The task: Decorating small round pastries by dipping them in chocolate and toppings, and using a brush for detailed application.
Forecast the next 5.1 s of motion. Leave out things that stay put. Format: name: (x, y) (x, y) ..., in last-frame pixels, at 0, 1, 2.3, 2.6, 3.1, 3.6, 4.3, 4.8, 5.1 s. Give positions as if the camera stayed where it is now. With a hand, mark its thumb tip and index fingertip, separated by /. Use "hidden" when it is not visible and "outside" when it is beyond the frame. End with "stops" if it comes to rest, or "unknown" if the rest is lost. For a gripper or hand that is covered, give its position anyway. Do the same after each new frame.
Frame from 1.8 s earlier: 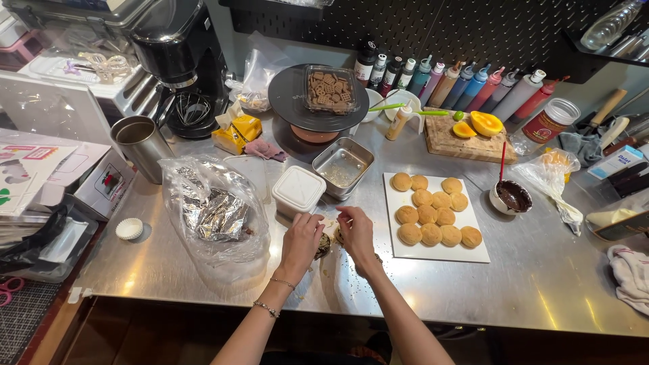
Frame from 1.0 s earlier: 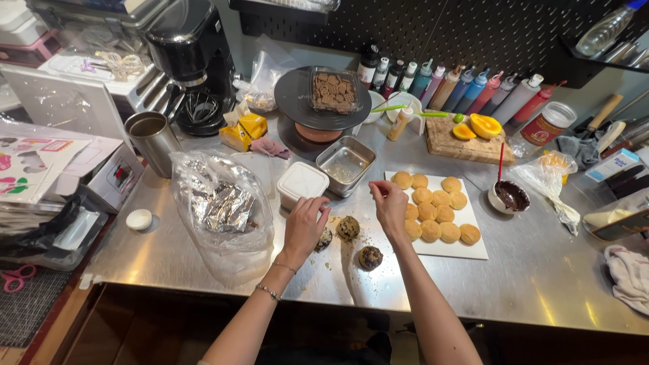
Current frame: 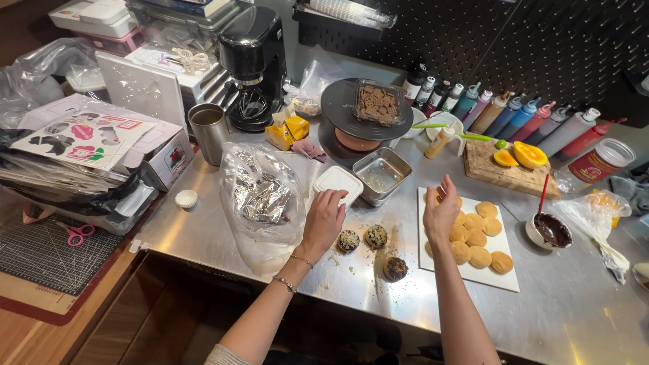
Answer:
red-handled spoon: (544, 198) (544, 198) (583, 240) (586, 240) (556, 260) (509, 199) (463, 206) (477, 205) (477, 206)
plain round golden pastry: (433, 198) (433, 198) (438, 199) (440, 197) (443, 194) (448, 167) (449, 168) (454, 171) (451, 185)
left hand: (343, 206)/(348, 195) (399, 211)/(402, 198) (441, 212)/(430, 194) (441, 209)/(431, 193) (441, 206)/(433, 189) (441, 164)/(430, 169) (443, 170)/(428, 170) (452, 186)/(428, 173) (445, 204)/(429, 182)
right hand: (430, 189)/(448, 174) (466, 213)/(466, 205) (575, 235)/(567, 236) (602, 240)/(584, 240) (559, 268)/(561, 265) (528, 198)/(511, 199) (465, 204)/(459, 207) (495, 201)/(480, 205) (491, 209)/(484, 210)

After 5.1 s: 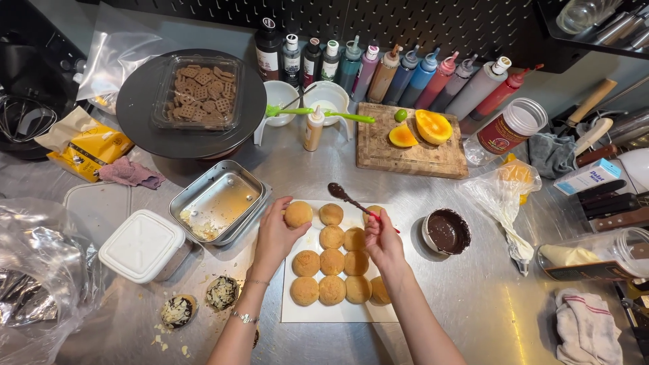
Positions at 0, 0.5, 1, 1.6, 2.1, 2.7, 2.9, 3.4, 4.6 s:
red-handled spoon: (364, 209) (406, 224) (477, 245) (474, 257) (467, 246) (353, 229) (352, 227) (374, 219) (455, 248)
plain round golden pastry: (331, 214) (331, 214) (331, 214) (332, 211) (334, 177) (306, 171) (310, 176) (317, 186) (333, 215)
left hand: (309, 228)/(290, 198) (309, 229)/(308, 196) (315, 234)/(304, 192) (339, 221)/(323, 201) (349, 182)/(326, 174) (319, 176)/(300, 159) (325, 182)/(304, 167) (330, 192)/(312, 175) (308, 189)/(301, 186)
right hand: (380, 211)/(372, 214) (428, 225)/(413, 227) (505, 251)/(480, 243) (493, 259)/(472, 256) (470, 261)/(475, 258) (357, 231)/(350, 228) (355, 232)/(348, 228) (393, 215)/(376, 220) (457, 255)/(450, 249)

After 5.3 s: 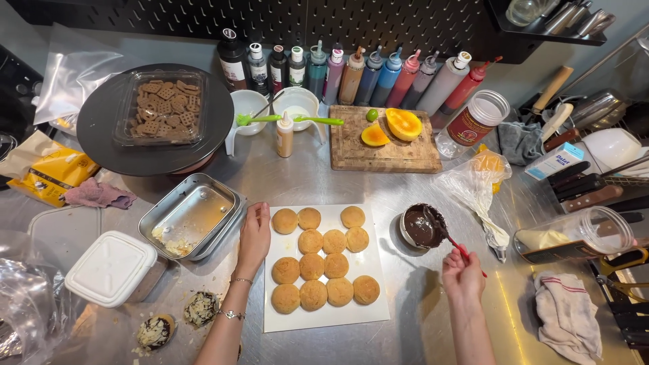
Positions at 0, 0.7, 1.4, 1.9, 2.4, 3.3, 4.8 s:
red-handled spoon: (454, 243) (350, 233) (375, 225) (396, 222) (442, 250) (441, 234) (408, 224)
plain round golden pastry: (352, 217) (352, 217) (352, 217) (352, 217) (349, 215) (333, 174) (343, 187)
left hand: (264, 206)/(265, 207) (267, 226)/(268, 223) (288, 220)/(285, 215) (346, 202)/(342, 193) (362, 227)/(353, 207) (329, 158)/(336, 171) (353, 198)/(337, 179)
right hand: (471, 254)/(461, 247) (354, 238)/(348, 235) (395, 224)/(377, 226) (419, 233)/(406, 230) (443, 253)/(434, 248) (456, 247)/(448, 241) (432, 228)/(414, 227)

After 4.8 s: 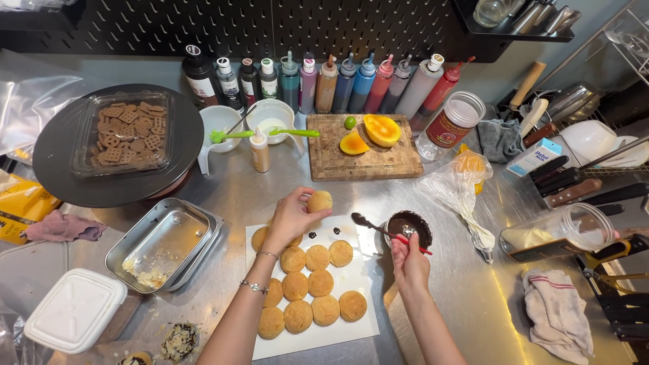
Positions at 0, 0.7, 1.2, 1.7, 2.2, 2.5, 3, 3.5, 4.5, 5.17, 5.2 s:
red-handled spoon: (390, 234) (445, 256) stops
plain round golden pastry: (319, 203) (340, 231) stops
chocolate pastry with white flakes: (135, 360) (135, 360) (135, 360) (135, 360) outside (149, 360) outside (288, 243) (316, 234) stops
left hand: (330, 214)/(314, 194) (343, 228)/(340, 219) (271, 213)/(274, 204) outside outside/(111, 362) outside/(132, 339) outside/(126, 344) (298, 263)/(284, 220) (329, 251)/(314, 214) (261, 232)/(260, 226) (255, 237)/(255, 232)
right hand: (416, 235)/(398, 236) (454, 271)/(447, 273) (335, 237)/(338, 217) (332, 223)/(344, 204) (182, 357)/(185, 326) (198, 344)/(213, 311) (280, 317)/(287, 293) (365, 275)/(368, 259) (365, 260)/(371, 239) (448, 260)/(459, 257) (449, 256)/(459, 251)

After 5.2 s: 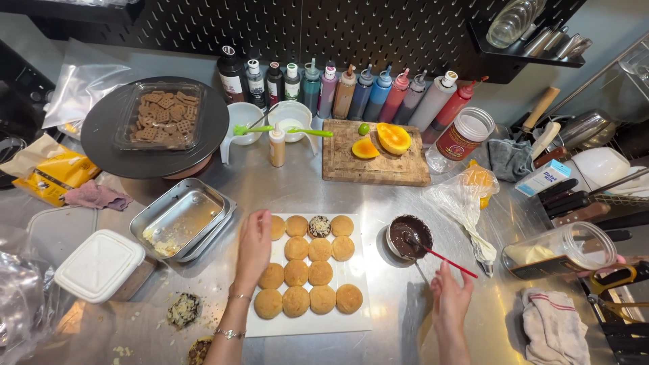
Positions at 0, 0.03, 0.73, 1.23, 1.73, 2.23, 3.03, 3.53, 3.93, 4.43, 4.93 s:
red-handled spoon: (442, 258) (441, 257) (435, 257) (429, 252) (311, 253) (278, 268) (305, 261) (320, 241) (377, 251) (396, 255) (448, 259)
chocolate pastry with brown crumbs: (201, 352) (201, 352) (201, 352) (201, 352) (201, 352) (201, 352) (208, 351) (205, 345) (264, 250) (274, 252) (272, 254)
left hand: (269, 214)/(268, 211) (263, 218)/(264, 216) (241, 243)/(240, 234) (220, 269)/(224, 261) (246, 292)/(258, 312) (173, 358)/(186, 358) (228, 364)/(183, 340) (223, 352)/(186, 321) (280, 257)/(249, 233) (288, 259)/(257, 237) (253, 262)/(245, 256)
right hand: (446, 263)/(457, 263) (447, 260)/(458, 257) (448, 258)/(434, 256) (436, 271)/(437, 263) (336, 254)/(321, 255) (288, 274)/(283, 269) (327, 253)/(312, 256) (350, 249)/(340, 247) (400, 260)/(388, 255) (420, 263)/(407, 257) (471, 266)/(455, 259)

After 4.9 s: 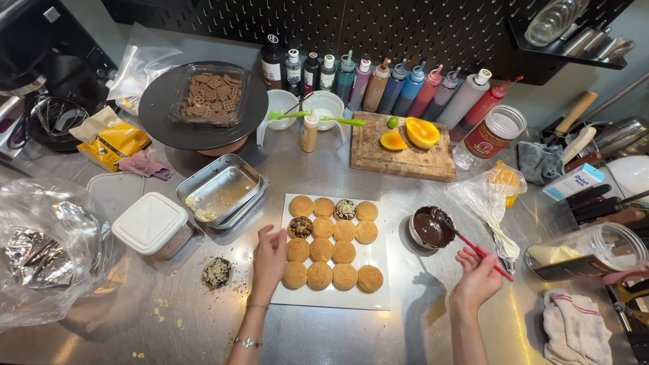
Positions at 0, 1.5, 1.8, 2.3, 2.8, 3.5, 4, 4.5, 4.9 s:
red-handled spoon: (471, 244) (341, 258) (312, 266) (320, 260) (339, 256) (392, 236) (445, 240) (466, 250) (462, 241)
plain round golden pastry: (297, 249) (257, 238) (263, 241) (268, 240) (270, 243) (296, 250) stops
left hand: (283, 231)/(275, 227) (241, 237)/(264, 236) (257, 239)/(266, 235) (267, 242)/(264, 234) (277, 248)/(264, 236) (298, 245)/(281, 237) (301, 290)/(280, 260) (300, 286)/(286, 259) (296, 278)/(280, 261)
right hand: (493, 255)/(477, 247) (362, 261)/(347, 260) (319, 277)/(312, 271) (331, 267)/(323, 265) (362, 256)/(352, 260) (418, 246)/(404, 243) (451, 245)/(444, 240) (489, 256)/(471, 250) (475, 261)/(470, 252)

